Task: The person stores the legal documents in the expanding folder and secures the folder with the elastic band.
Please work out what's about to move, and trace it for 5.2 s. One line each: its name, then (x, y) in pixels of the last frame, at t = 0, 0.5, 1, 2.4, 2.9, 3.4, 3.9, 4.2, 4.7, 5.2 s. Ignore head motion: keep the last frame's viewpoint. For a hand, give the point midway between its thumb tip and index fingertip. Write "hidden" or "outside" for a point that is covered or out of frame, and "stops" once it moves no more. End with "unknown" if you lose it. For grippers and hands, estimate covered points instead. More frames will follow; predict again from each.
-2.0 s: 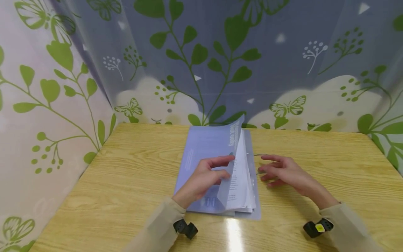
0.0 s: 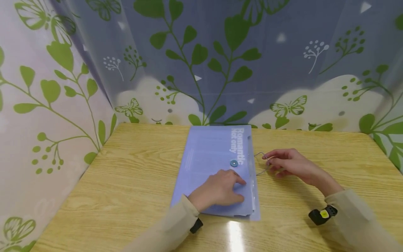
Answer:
left hand: (242, 188) (228, 188) (235, 187) stops
right hand: (262, 158) (258, 158) (254, 157) (243, 162) (242, 161) (239, 160) (238, 161) (237, 161) (237, 161) (230, 163)

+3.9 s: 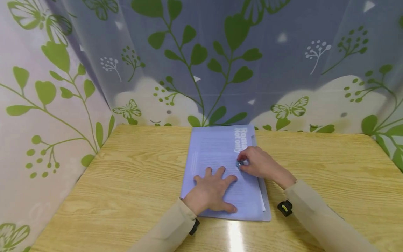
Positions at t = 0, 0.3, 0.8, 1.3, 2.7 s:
right hand: (238, 163) (238, 163) (238, 163) (230, 165) (250, 168)

